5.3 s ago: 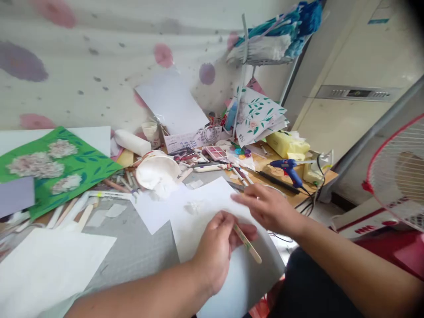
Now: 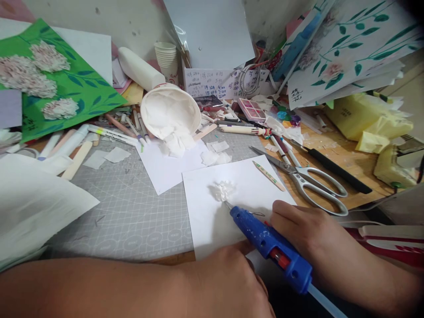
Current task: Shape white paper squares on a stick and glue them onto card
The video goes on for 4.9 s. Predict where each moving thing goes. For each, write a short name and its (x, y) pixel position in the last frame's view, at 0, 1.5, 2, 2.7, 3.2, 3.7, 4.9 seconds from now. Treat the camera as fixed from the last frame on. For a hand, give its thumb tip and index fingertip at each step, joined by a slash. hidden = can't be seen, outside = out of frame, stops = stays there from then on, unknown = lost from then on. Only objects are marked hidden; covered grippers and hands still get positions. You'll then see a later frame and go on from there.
blue hot glue gun: (272, 246) (272, 247) (278, 248) (276, 240) (275, 237) (278, 247) hidden
left hand: (252, 308)/outside (250, 303)/outside (253, 297)/(247, 314) (253, 300)/(242, 311) (252, 297)/(243, 306) (250, 288)/(243, 304) (253, 306)/(242, 306)
right hand: (275, 234)/(275, 244) (276, 229)/(278, 242) (282, 230)/(284, 242) (276, 222)/(285, 235) (279, 229)/(287, 235) (280, 233)/(288, 240) unknown

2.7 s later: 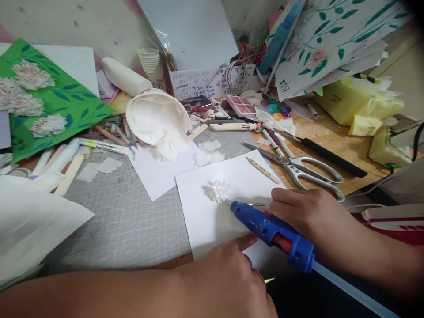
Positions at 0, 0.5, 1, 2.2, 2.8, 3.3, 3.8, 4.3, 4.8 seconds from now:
pointed wooden craft stick: (262, 170) (262, 170) (262, 170) (262, 170) (262, 170) (262, 170) (262, 170) (256, 173) (249, 176)
blue hot glue gun: (273, 234) (272, 231) (274, 241) hidden (269, 181) (354, 134) (349, 136) (336, 152) (336, 152)
left hand: (255, 296)/(244, 308) (254, 293)/(245, 303) (252, 283)/(245, 301) (256, 301)/(245, 303) (245, 305)/(239, 305) (243, 248)/(228, 256) unknown
right hand: (272, 216)/(282, 227) (276, 222)/(284, 228) (277, 226)/(285, 233) unknown

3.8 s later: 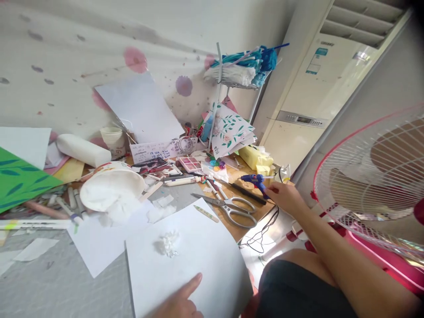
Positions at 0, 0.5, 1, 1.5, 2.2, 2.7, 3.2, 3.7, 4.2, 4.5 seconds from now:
pointed wooden craft stick: (206, 214) (201, 218) (196, 224) (195, 219) (195, 218) (195, 214) stops
blue hot glue gun: (255, 181) (252, 192) stops
small white paper square: hidden hidden hidden hidden hidden hidden hidden hidden (127, 234) (143, 243)
right hand: (262, 193)/(263, 191) (206, 218)/(206, 213) (203, 226)/(191, 229) (196, 230)/(190, 227) (193, 223)/(191, 222) (191, 218)/(191, 218) stops

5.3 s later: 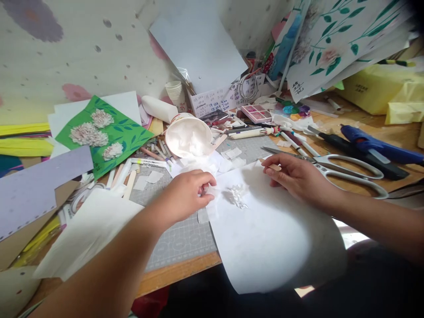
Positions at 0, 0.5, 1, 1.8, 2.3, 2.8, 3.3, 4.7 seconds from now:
pointed wooden craft stick: (273, 166) (272, 166) (273, 167) (265, 242) (254, 233) (250, 232) (251, 232) (259, 243)
small white paper square: (213, 188) (210, 179) (207, 174) (239, 212) (240, 209) (239, 206) (238, 204) hidden
left hand: (209, 195)/(214, 190) (203, 184)/(214, 176) (195, 173)/(199, 172) (231, 204)/(235, 211) (233, 207)/(238, 213) (232, 208)/(238, 217) (226, 209)/(236, 217) (215, 194)/(215, 197)
right hand: (265, 170)/(263, 169) (265, 170)/(263, 169) (265, 170)/(264, 169) (271, 264)/(258, 247) (259, 250)/(248, 237) (257, 250)/(250, 242) (256, 249)/(249, 241) (267, 263)/(253, 249)

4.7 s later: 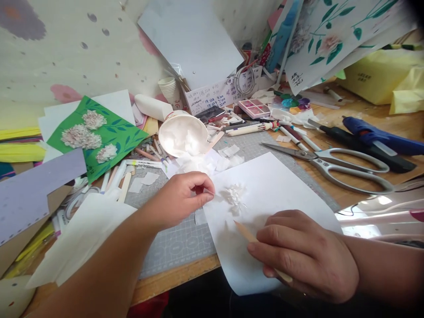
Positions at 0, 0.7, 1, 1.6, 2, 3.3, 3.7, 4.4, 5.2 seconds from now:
pointed wooden craft stick: (258, 247) (250, 230) (247, 229) (240, 223) (238, 220) (255, 234) (256, 233) (261, 236) (258, 198)
small white paper square: (217, 198) (234, 205) (235, 204) (236, 201) (239, 201) hidden hidden hidden hidden
small white paper square: hidden hidden hidden hidden hidden (192, 173) (187, 172) (244, 207) (240, 195)
left hand: (212, 195)/(212, 198) (228, 204)/(229, 209) (228, 205)/(229, 211) (230, 204)/(233, 201) (228, 205)/(237, 210) (184, 175)/(189, 174) (188, 175)/(187, 170) (235, 198)/(240, 204) (231, 202)/(236, 208)
right hand: (268, 269)/(253, 254) (253, 245)/(243, 235) (250, 240)/(243, 234) (246, 242)/(241, 240) (243, 242)/(243, 244) (260, 247)/(249, 241) (260, 247)/(250, 241) (265, 253)/(254, 243) (257, 199)/(252, 203)

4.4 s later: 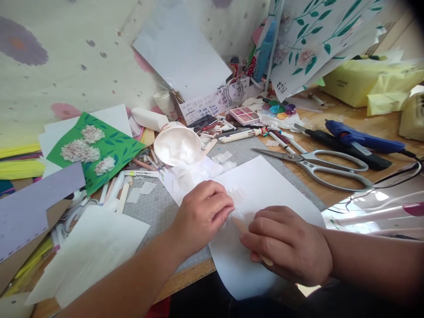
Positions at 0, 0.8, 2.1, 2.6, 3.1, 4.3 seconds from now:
pointed wooden craft stick: (250, 238) (247, 201) (248, 205) (247, 204) (248, 204) (251, 203)
small white paper square: (235, 211) (232, 200) hidden hidden hidden hidden
small white paper square: hidden hidden (191, 179) (188, 177) (195, 180) (233, 205)
left hand: (227, 203)/(232, 209) (224, 207)/(229, 213) (183, 178)/(186, 177) (182, 178)/(186, 175) (187, 175)/(189, 175) (233, 197)/(229, 202)
right hand: (253, 254)/(244, 245) (246, 203)/(242, 207) (249, 203)/(244, 210) stops

